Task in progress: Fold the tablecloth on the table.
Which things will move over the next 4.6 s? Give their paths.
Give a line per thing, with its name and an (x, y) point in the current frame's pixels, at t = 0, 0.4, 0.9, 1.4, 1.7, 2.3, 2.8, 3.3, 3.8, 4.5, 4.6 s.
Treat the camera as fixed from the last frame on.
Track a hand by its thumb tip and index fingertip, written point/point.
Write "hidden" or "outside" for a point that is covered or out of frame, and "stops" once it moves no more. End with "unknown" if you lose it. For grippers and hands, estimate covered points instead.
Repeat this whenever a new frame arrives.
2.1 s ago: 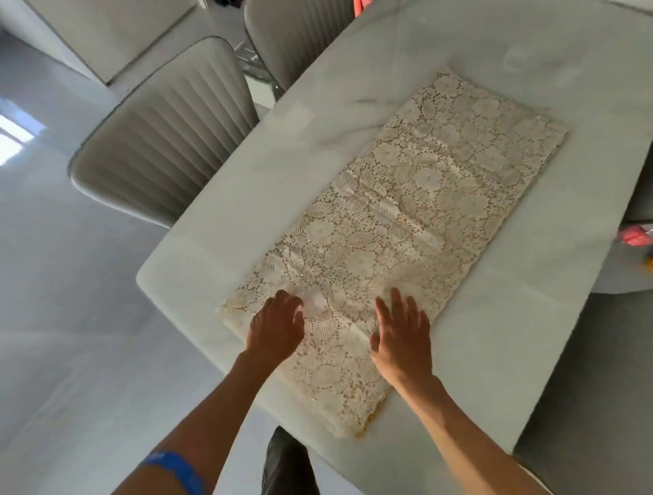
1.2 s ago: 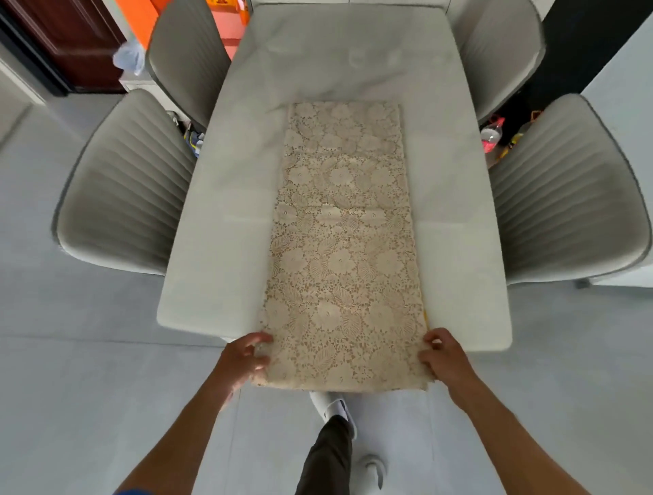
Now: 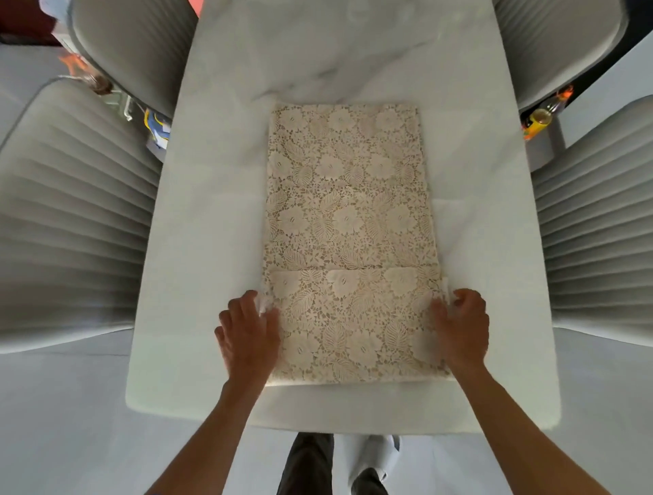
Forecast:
beige lace tablecloth: (352, 245) (351, 244) (355, 260) (358, 286) (349, 247) (345, 231) (343, 234) (347, 237) (346, 234) (345, 283) (342, 268)
left hand: (275, 307)/(262, 301) (305, 337)/(289, 303) (266, 370)/(254, 356) (247, 411)/(258, 406) (244, 293)/(250, 292) (273, 296)/(267, 295) (261, 314)/(256, 300) (294, 340)/(307, 298) (283, 320)/(294, 291) (241, 314)/(252, 305) (244, 262)/(254, 256)
right hand: (440, 299)/(451, 298) (395, 332)/(406, 299) (437, 362)/(454, 363) (484, 376)/(471, 372) (466, 276)/(453, 272) (429, 246)/(432, 245) (433, 269)/(441, 249) (407, 342)/(401, 298) (428, 319)/(416, 298) (449, 281)/(437, 291) (442, 244)/(431, 254)

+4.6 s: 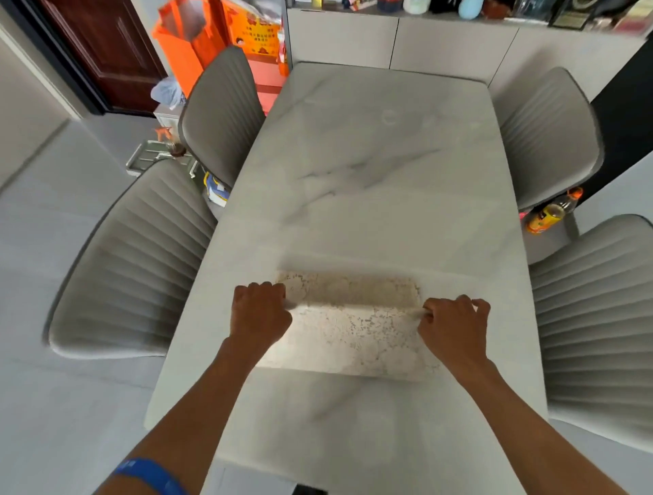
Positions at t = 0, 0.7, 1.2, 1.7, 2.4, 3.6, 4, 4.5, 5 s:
beige lace tablecloth: (349, 327) (340, 316) (379, 288) (377, 344) (376, 343) (375, 347) (373, 346) (379, 325) (378, 319)
left hand: (270, 310)/(278, 306) (287, 303)/(275, 297) (356, 323)/(379, 306) (345, 400)/(342, 369) (332, 419)/(336, 375) (319, 391)/(333, 372) (308, 417)/(332, 377) (332, 368)/(331, 368) (331, 326)/(329, 343)
right hand: (435, 318)/(427, 325) (360, 323)/(364, 300) (432, 246)/(393, 250) (412, 387)/(414, 385) (401, 346)/(415, 352) (407, 418)/(411, 415) (420, 430)/(400, 398) (407, 374)/(405, 380) (414, 340)/(416, 363)

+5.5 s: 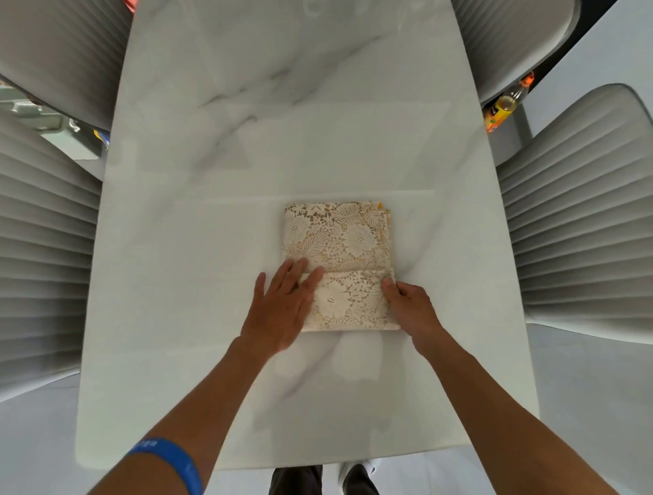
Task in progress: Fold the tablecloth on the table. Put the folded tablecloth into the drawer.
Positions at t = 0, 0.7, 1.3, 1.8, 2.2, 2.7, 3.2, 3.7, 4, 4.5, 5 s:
beige lace tablecloth: (340, 266) (337, 263) (338, 227) (328, 223) (338, 243) (318, 271) (314, 273) (321, 282) (308, 372) outside hidden
left hand: (307, 294)/(315, 265) (291, 332)/(310, 272) (292, 229)/(290, 240) (285, 215)/(284, 237) (287, 216)/(283, 228) (329, 290)/(310, 262) (326, 293)/(304, 260) (323, 305)/(310, 281) (277, 399)/(268, 343) outside unknown
right hand: (386, 276)/(382, 302) (384, 325)/(361, 278) (385, 217)/(391, 239) (332, 214)/(343, 190) (328, 215)/(348, 223) (337, 244)/(353, 249) (306, 261)/(306, 230) (324, 275)/(337, 228) (299, 322)/(292, 262) outside unknown

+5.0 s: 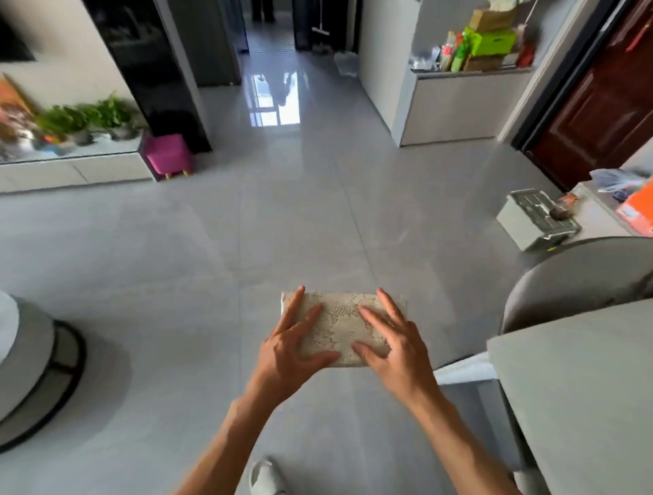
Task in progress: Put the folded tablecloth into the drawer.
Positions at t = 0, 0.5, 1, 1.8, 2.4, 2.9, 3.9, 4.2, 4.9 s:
beige lace tablecloth: (342, 329) (139, 252) (61, 173) (23, 104) (33, 106) (90, 166) (90, 189) (91, 186) (89, 175)
grey drawer with beige front: (110, 168) (110, 168) (110, 168) (110, 168) (110, 168) (110, 168) (110, 168) (117, 167) (99, 160)
left hand: (330, 356)/(313, 300) (135, 268)/(118, 237) (55, 177)/(41, 162) (14, 103)/(10, 97) (20, 102)/(25, 113) (82, 164)/(86, 166) (79, 186)/(84, 188) (80, 184)/(86, 185) (76, 175)/(81, 171)
right hand: (345, 344)/(352, 306) (147, 257)/(152, 230) (67, 173)/(72, 157) (25, 103)/(34, 95) (35, 106)/(41, 100) (94, 168)/(101, 162) (136, 169)/(132, 176) (136, 170)/(137, 179) (107, 158)/(108, 157)

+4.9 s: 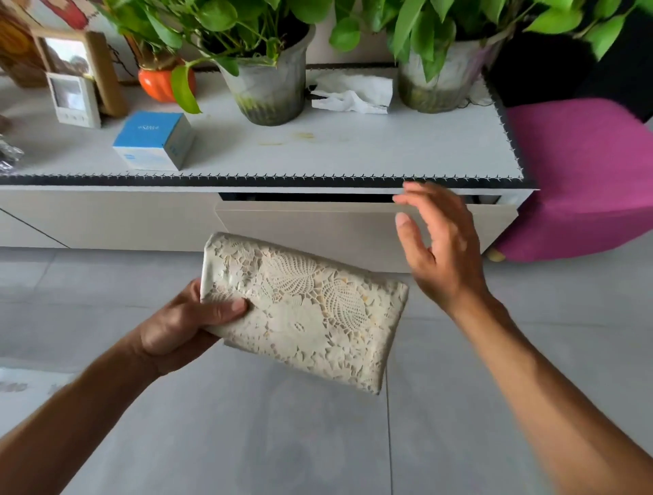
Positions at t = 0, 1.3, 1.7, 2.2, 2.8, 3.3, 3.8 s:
beige lace tablecloth: (302, 311) (358, 239) (364, 264) (349, 274) (344, 268) (344, 268) hidden
grey drawer with beige front: (365, 231) (366, 303) (366, 303) (366, 303) (366, 303) (364, 270) (363, 224)
left hand: (242, 310)/(265, 287) (316, 239)/(321, 227) (309, 263)/(320, 262) (303, 273)/(305, 257) (299, 356)/(322, 334) (282, 322)/(326, 302) (288, 261)/(310, 214)
right hand: (401, 222)/(394, 211) (422, 219)/(399, 221) (399, 259)/(389, 253) (388, 281)/(386, 263) (372, 353)/(348, 324) (408, 314)/(372, 291) (431, 267)/(414, 213)

